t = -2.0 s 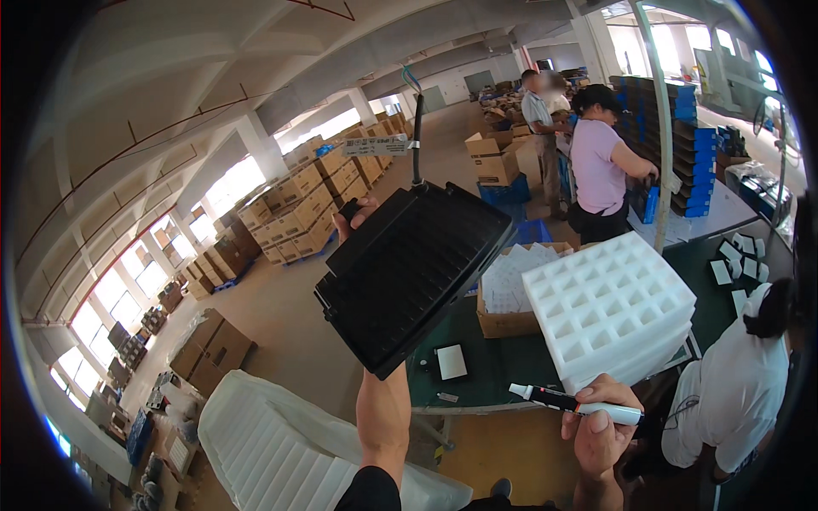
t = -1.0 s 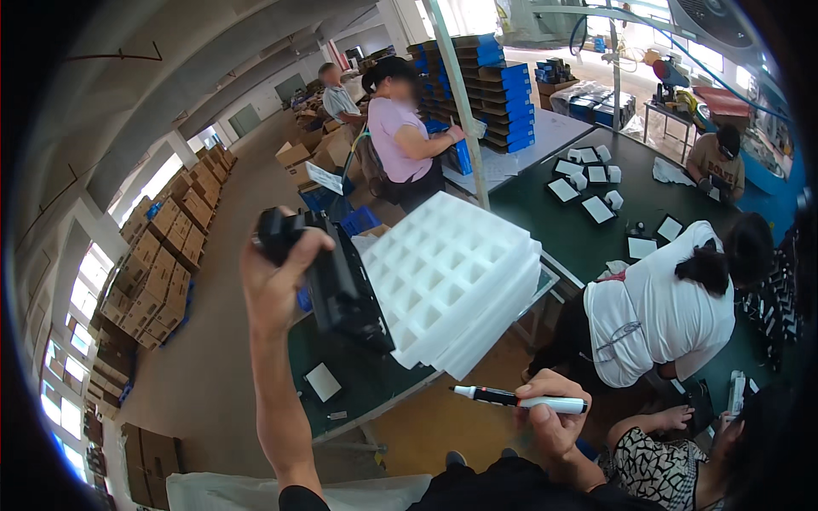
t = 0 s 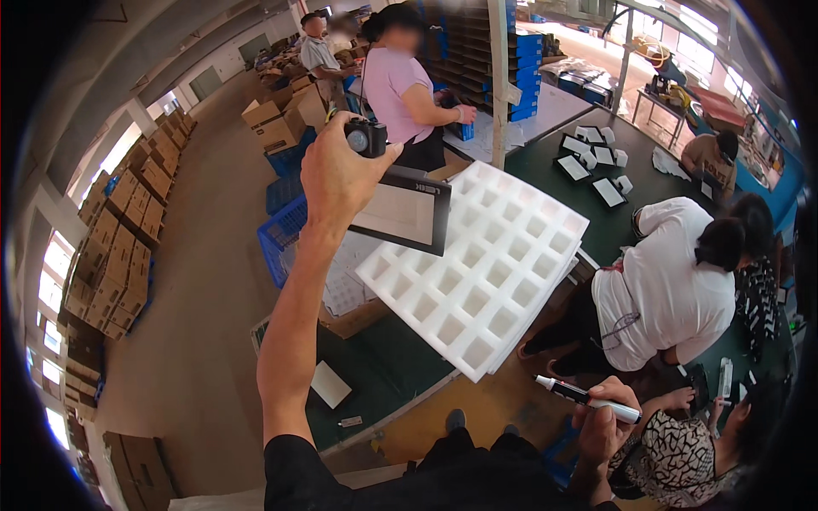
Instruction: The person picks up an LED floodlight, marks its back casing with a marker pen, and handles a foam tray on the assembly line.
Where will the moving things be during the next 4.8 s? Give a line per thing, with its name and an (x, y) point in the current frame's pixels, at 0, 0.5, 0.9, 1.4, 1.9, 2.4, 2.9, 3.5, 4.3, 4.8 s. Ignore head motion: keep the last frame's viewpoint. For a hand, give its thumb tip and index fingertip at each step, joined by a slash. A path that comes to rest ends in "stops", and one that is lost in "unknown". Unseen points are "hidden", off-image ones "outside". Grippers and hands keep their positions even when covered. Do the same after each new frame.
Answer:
black LED floodlight with sensor: (394, 210) (402, 220) (397, 269) (514, 270) (579, 273) (547, 203) (608, 172) (578, 216) stops
black and white marker pen: (588, 399) (581, 403) (575, 400) (624, 425) (676, 422) (685, 388) (723, 341) (672, 228) (690, 269) (674, 309)
left hand: (396, 151)/(364, 136) (402, 164)/(377, 153) (411, 206)/(389, 194) (502, 201)/(485, 177) (560, 200)/(529, 184) (521, 141)/(499, 137) (602, 148)/(595, 131) (580, 207)/(576, 197) (586, 91)/(594, 108) (599, 169)/(626, 175)
right hand: (604, 411)/(593, 390) (596, 414)/(586, 395) (594, 408)/(582, 391) (614, 442)/(622, 423) (671, 449)/(672, 437) (691, 413)/(679, 401) (725, 369)/(723, 347) (678, 238)/(672, 228) (697, 289)/(689, 273) (677, 326)/(680, 297)

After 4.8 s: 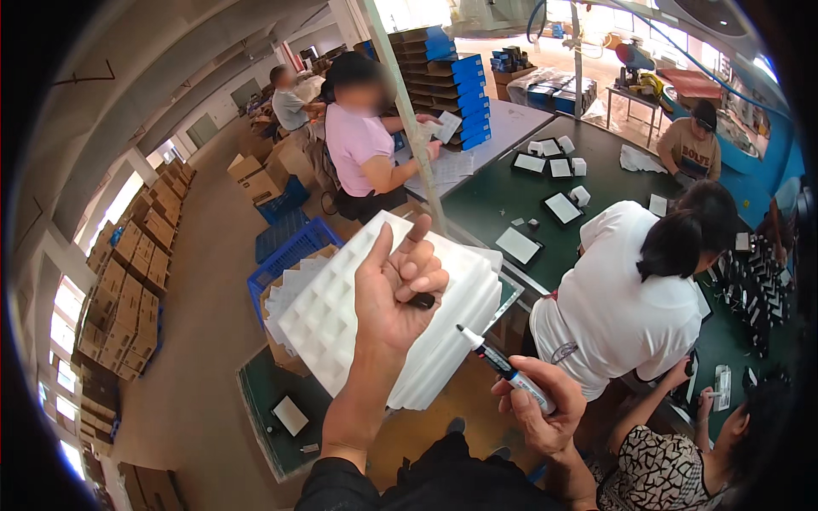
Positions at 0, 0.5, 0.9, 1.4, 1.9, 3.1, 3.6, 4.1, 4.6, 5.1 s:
black LED floodlight with sensor: (518, 245) (518, 245) (518, 245) (518, 245) (518, 245) (522, 255) (480, 218) (465, 206) stops
black and white marker pen: (507, 370) (472, 373) (486, 372) (520, 393) (534, 403) (545, 419) (543, 384) (538, 371) (557, 391) (484, 405)
black marker cap: (422, 300) (418, 327) (435, 332) (478, 364) (511, 377) (539, 398) (534, 370) (526, 355) (545, 368) (460, 383)
left hand: (390, 224)/(427, 220) (403, 242)/(444, 248) (444, 259)/(487, 280) (506, 297)/(540, 314) (550, 307)/(566, 319) (532, 235)/(529, 227) (504, 211)/(505, 203) (471, 215)/(468, 208) (498, 196)/(503, 189) (464, 406)/(471, 391)
right hand: (516, 390)/(518, 356) (479, 392)/(479, 361) (493, 390)/(493, 357) (520, 406)/(524, 377) (525, 413)/(534, 384) (546, 413)/(548, 408) (545, 378)/(545, 379) (539, 370)/(541, 367) (555, 393)/(553, 384) (489, 413)/(483, 392)

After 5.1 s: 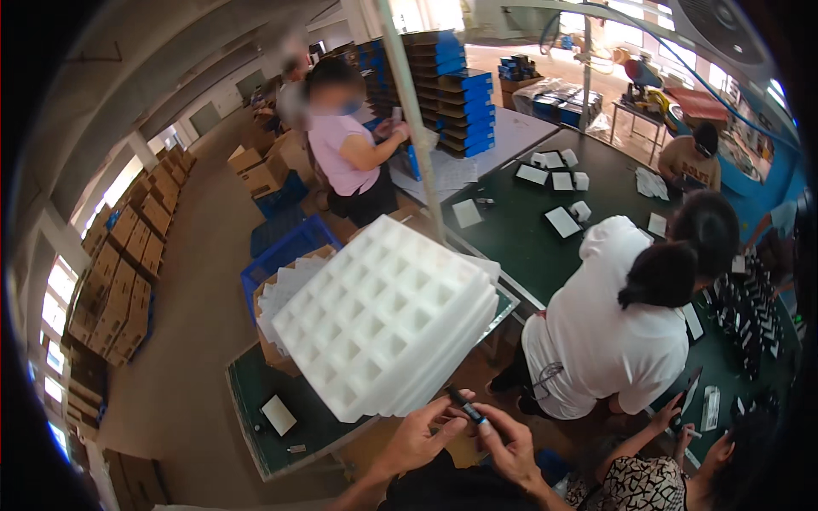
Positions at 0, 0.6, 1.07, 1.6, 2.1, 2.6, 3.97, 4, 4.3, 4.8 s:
black and white marker pen: (478, 418) (334, 374) (301, 394) (303, 360) (302, 348) (402, 412) (520, 369) (514, 365) (512, 427) outside
black marker cap: (455, 395) (331, 341) (286, 374) (279, 337) (275, 342) (373, 394) (521, 339) (513, 342) (520, 406) outside
left hand: (459, 418)/(466, 404) (326, 346)/(340, 365) (286, 386)/(288, 389) (284, 345)/(298, 345) (276, 341)/(297, 338) (374, 395)/(376, 370) (519, 469)/(534, 449) (516, 466)/(531, 445) (504, 461)/(516, 447) (549, 498)/(564, 485)
right hand: (482, 426)/(478, 405) (512, 239)/(515, 231) (472, 232)/(473, 224) (473, 139)/(481, 140) (333, 353)/(333, 341) (421, 435)/(418, 419) (516, 384)/(531, 337) (509, 387)/(522, 338) (510, 423)/(526, 394) outside

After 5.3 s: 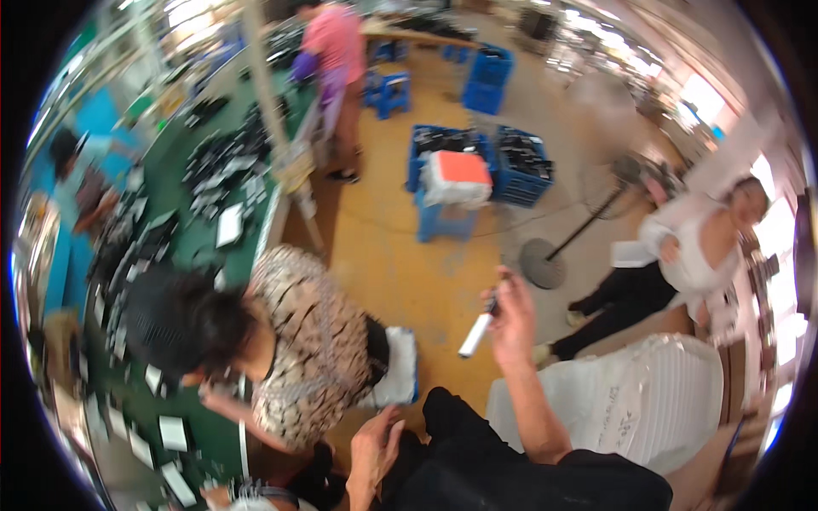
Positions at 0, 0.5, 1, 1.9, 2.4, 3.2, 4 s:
black and white marker pen: (482, 323) (461, 287) (476, 246) (452, 241) (470, 255) (487, 256) (480, 261)
black marker cap: (495, 301) (463, 256) (466, 222) (426, 229) (443, 246) (459, 246) (444, 252)
left hand: (403, 425)/(394, 409) (420, 328)/(420, 325) (474, 290)/(464, 290) (453, 301)/(431, 304) (462, 295)/(440, 300) (468, 300)/(445, 303) (463, 308)/(440, 308)
right hand: (507, 285)/(501, 271) (462, 258)/(454, 248) (469, 227)/(456, 217) (436, 234)/(412, 234) (452, 248)/(429, 251) (469, 249)/(444, 251) (457, 252)/(431, 252)

